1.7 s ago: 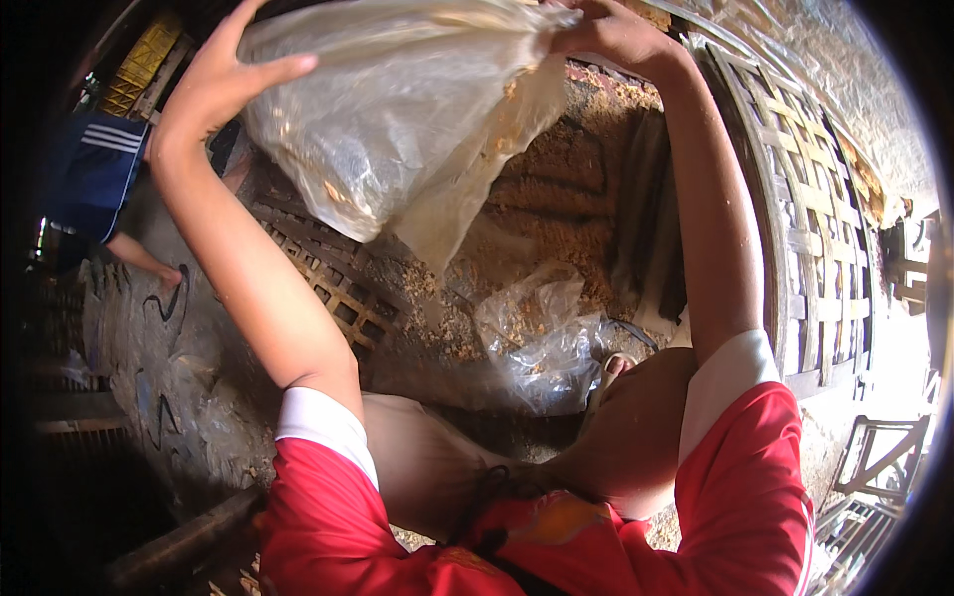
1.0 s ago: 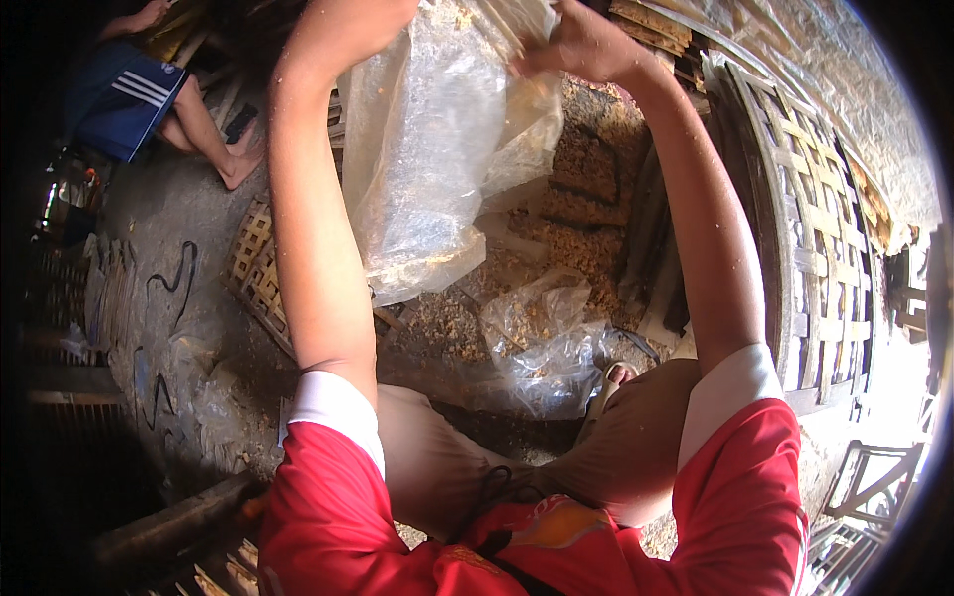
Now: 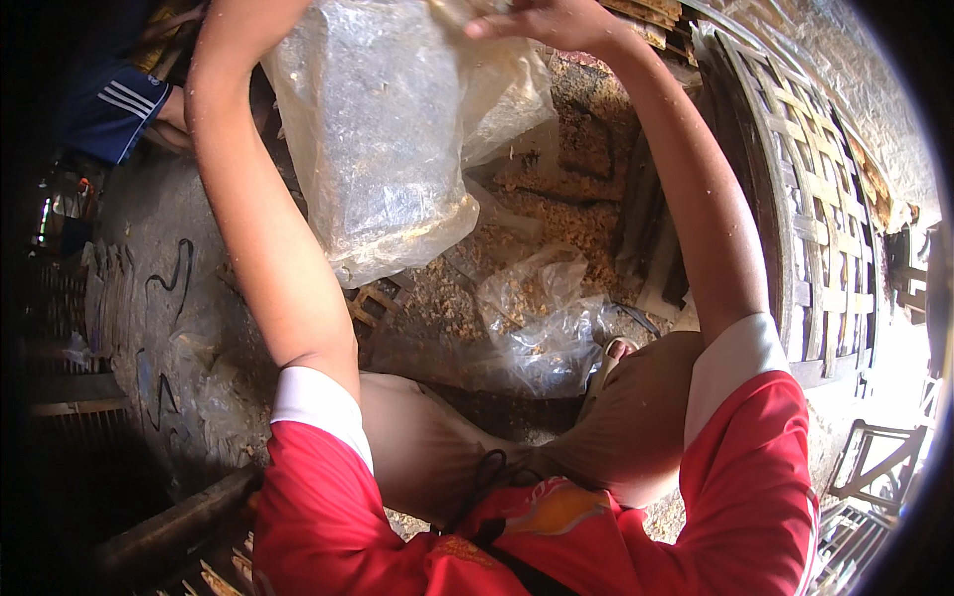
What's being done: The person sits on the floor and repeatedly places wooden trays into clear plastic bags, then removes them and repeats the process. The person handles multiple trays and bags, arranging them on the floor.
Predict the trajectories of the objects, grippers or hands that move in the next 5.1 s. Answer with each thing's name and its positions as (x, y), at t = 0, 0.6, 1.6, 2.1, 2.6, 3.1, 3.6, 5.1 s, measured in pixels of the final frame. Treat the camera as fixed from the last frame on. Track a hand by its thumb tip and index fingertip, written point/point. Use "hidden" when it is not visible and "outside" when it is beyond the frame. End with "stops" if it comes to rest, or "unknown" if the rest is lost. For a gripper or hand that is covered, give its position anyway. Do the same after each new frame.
translucent plastic sheet: (400, 127) (377, 134) (468, 102) (454, 101) (426, 99) (417, 94) (475, 129) (375, 120)
right hand: (496, 44)/(512, 33) (592, 111)/(595, 87) outside (489, 29)/(504, 20) outside outside outside/(427, 10) (438, 117)/(458, 108)

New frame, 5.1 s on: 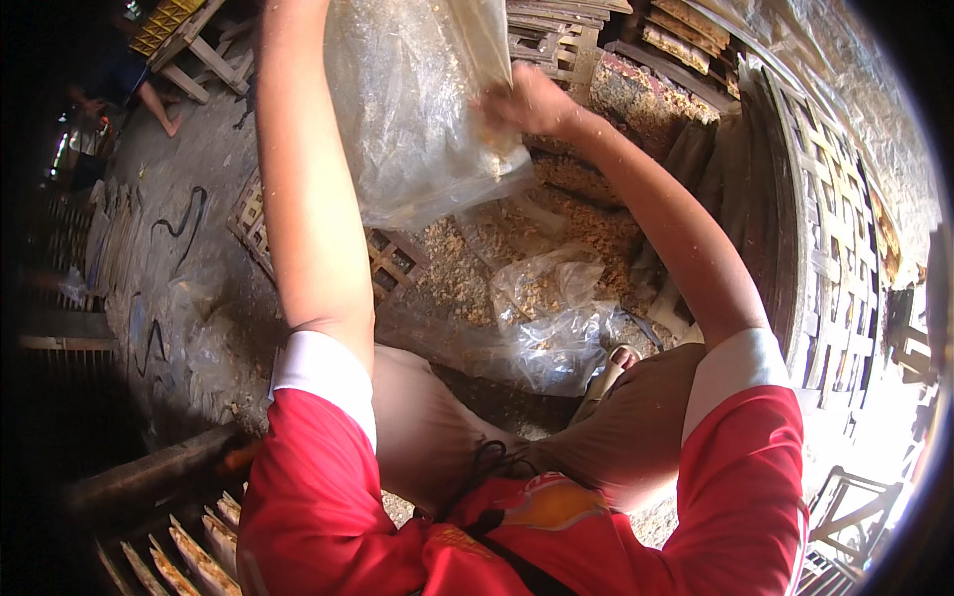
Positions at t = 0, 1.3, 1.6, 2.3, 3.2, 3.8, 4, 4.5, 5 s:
translucent plastic sheet: (417, 97) (407, 93) (381, 109) (467, 110) (463, 119) (531, 52) (529, 29) (571, 14) (925, 294)
right hand: (472, 105)/(490, 101) (541, 148)/(551, 129) (521, 148)/(530, 135) (522, 102)/(538, 82) (489, 21)/outside outside outside unknown

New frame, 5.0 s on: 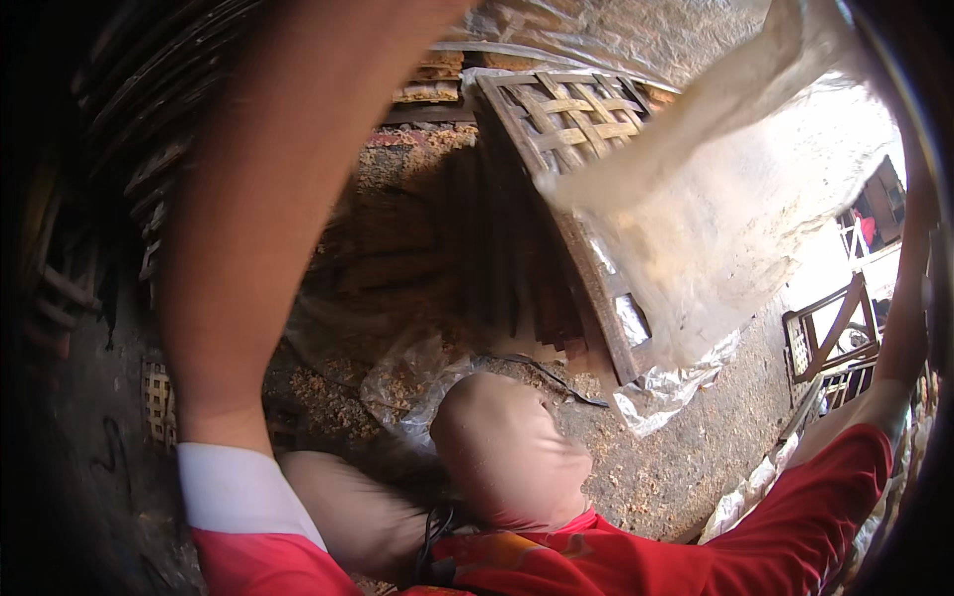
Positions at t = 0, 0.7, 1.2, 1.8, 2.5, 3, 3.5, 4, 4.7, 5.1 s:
translucent plastic sheet: (723, 186) (637, 165) (646, 178) (618, 156) (641, 186) (623, 212) (637, 195) (637, 230) (635, 231) (613, 222)
left hand: outside (492, 45)/(486, 54) (513, 86)/(501, 79) (619, 221)/(595, 161) (587, 215)/(575, 162) unknown
right hand: (792, 123)/(798, 81) (703, 176)/(721, 143) (770, 230)/(765, 194) (722, 227)/(741, 195) (792, 280)/(791, 273) (763, 292)/(782, 264) (782, 272)/(800, 252) (761, 312)/(762, 281) (663, 394)/(668, 344) (676, 319)/(667, 283)

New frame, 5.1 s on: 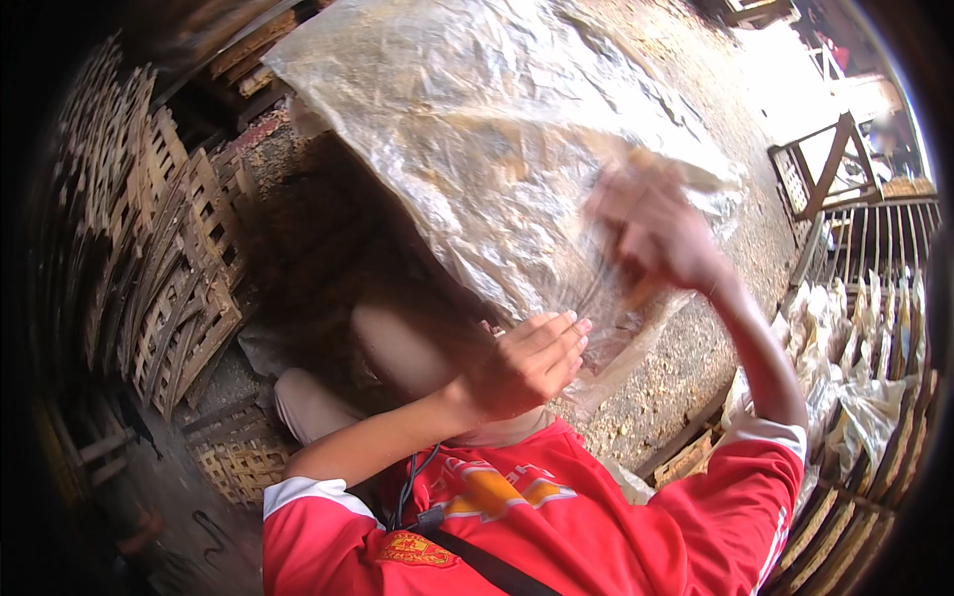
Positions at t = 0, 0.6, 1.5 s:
translucent plastic sheet: (507, 156) (492, 129) (481, 137)
right hand: (625, 248)/(603, 209) (452, 129)/(404, 103) (441, 101)/(384, 71)

